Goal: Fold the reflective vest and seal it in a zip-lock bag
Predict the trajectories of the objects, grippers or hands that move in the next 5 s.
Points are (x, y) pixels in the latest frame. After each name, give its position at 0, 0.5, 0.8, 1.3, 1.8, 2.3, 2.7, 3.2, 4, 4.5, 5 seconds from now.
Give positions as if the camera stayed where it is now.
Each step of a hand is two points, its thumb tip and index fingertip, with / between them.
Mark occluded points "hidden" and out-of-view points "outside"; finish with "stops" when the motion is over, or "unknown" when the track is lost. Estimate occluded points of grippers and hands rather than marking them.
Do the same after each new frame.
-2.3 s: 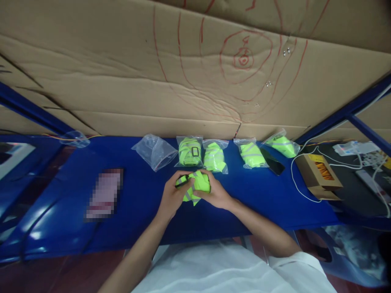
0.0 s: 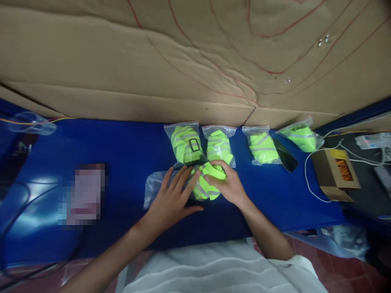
neon yellow reflective vest: (206, 181) (211, 179) (213, 177) (216, 190) (211, 198) (207, 191) (219, 177) (212, 181) (210, 179) (206, 175) (206, 178)
clear zip-lock bag: (164, 186) (177, 189) (183, 187) (187, 201) (191, 214) (196, 211) (197, 179) (187, 180) (184, 182) (181, 180) (180, 182)
left hand: (201, 204)/(200, 171) (211, 198)/(209, 161) (206, 187)/(212, 160) (212, 199)/(211, 165) (207, 206)/(199, 168) (212, 207)/(207, 169) (222, 196)/(222, 164) (209, 190)/(214, 160) (214, 194)/(209, 166) (210, 192)/(202, 160) (203, 191)/(204, 166)
right hand: (206, 176)/(210, 165) (208, 176)/(212, 165) (211, 176)/(216, 154) (209, 186)/(209, 172) (211, 202)/(201, 195) (211, 195)/(203, 194) (221, 168)/(224, 160) (212, 179)/(210, 172) (211, 171)/(211, 162) (212, 183)/(207, 166) (208, 185)/(206, 178)

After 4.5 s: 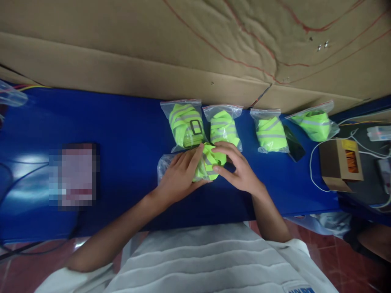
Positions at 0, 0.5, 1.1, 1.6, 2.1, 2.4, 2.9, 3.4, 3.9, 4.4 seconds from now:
neon yellow reflective vest: (208, 162) (207, 164) (198, 160) (196, 160) (193, 166) (191, 164) (185, 164) (171, 171) (158, 176) (164, 178)
clear zip-lock bag: (180, 167) (178, 170) (174, 167) (172, 169) (163, 169) (163, 168) (162, 170) (163, 174) (160, 177) (165, 179)
left hand: (211, 179)/(204, 145) (203, 177)/(205, 152) (201, 174)/(205, 172) (212, 175)/(212, 173) (194, 182)/(195, 152) (194, 181)/(194, 153) (194, 178)/(189, 146) (191, 175)/(189, 155) (189, 182)/(196, 169) (189, 185)/(198, 168)
right hand: (214, 171)/(209, 152) (210, 172)/(208, 165) (209, 163)/(204, 159) (212, 165)/(203, 158) (197, 180)/(190, 164) (199, 174)/(193, 172) (200, 176)/(189, 164) (192, 185)/(185, 171) (185, 192)/(186, 193) (260, 92)/(246, 116)

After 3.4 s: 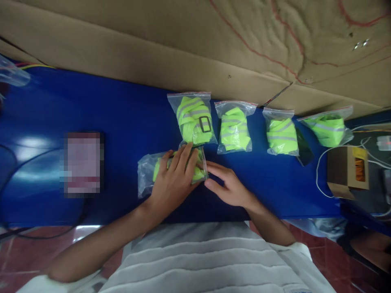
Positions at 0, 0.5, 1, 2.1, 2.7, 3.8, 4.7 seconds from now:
neon yellow reflective vest: (180, 166) (166, 170) (172, 173) (205, 181) (217, 163) (214, 169) (213, 190)
clear zip-lock bag: (172, 169) (169, 172) (172, 174) (208, 181) (221, 161) (215, 167) (213, 187)
left hand: (199, 171)/(198, 151) (196, 178)/(205, 166) (195, 181)/(206, 165) (215, 188)/(214, 167) (224, 171)/(226, 138) (219, 145)/(210, 146) (217, 162)/(219, 165)
right hand: (201, 182)/(195, 168) (194, 189)/(194, 190) (279, 90)/(258, 115) (239, 150)/(238, 137) (238, 167)/(238, 140) (242, 160)/(240, 159) (228, 168)/(230, 171)

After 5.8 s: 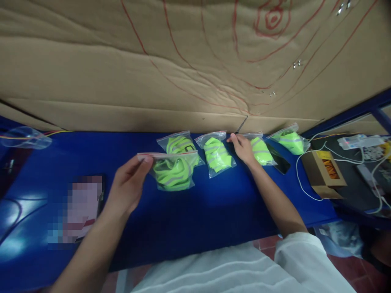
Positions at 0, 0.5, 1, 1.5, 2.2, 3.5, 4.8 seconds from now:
neon yellow reflective vest: (173, 173) (163, 182) (168, 181) (168, 183) (172, 182) (197, 178) (196, 184)
clear zip-lock bag: (173, 171) (163, 179) (169, 178) (169, 180) (172, 179) (198, 175) (196, 182)
left hand: (155, 158)/(158, 159) (156, 160)/(158, 160) (160, 161)/(163, 163) (161, 162)/(164, 165) (164, 163)/(166, 166) (190, 190)/(189, 177) (194, 192)/(194, 183)
right hand: (232, 135)/(228, 144) (230, 129)/(229, 143) (228, 124)/(226, 135) (235, 121)/(230, 134) (228, 143)/(224, 147) (222, 173)/(214, 165) (198, 201)/(197, 176)

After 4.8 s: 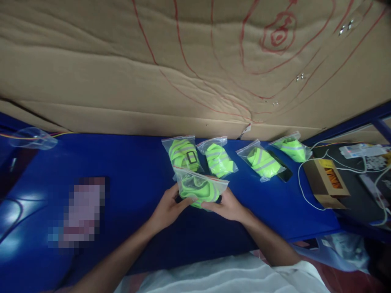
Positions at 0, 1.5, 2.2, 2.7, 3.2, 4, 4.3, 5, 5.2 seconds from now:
neon yellow reflective vest: (199, 190) (195, 164) stops
clear zip-lock bag: (199, 187) (195, 163) stops
bagged vest with black buckle: (183, 155) (167, 163) stops
bagged reflective vest: (262, 161) (262, 161) (228, 208) (209, 203) (216, 208) (216, 211) (217, 200) (217, 212) (215, 205)
left hand: (196, 197)/(195, 187) (166, 188)/(162, 173) (195, 195)/(201, 185) (203, 201)/(197, 201) (213, 207)/(206, 212) (221, 221)/(215, 192) (224, 224)/(216, 181) (210, 224)/(214, 188) (211, 222)/(214, 187)
right hand: (200, 206)/(199, 180) (218, 166)/(217, 147) (241, 204)/(225, 186) (245, 187)/(241, 182) (222, 203)/(225, 208) (230, 223)/(225, 216) (232, 207)/(226, 192) (225, 232)/(214, 206) (217, 217)/(211, 204)

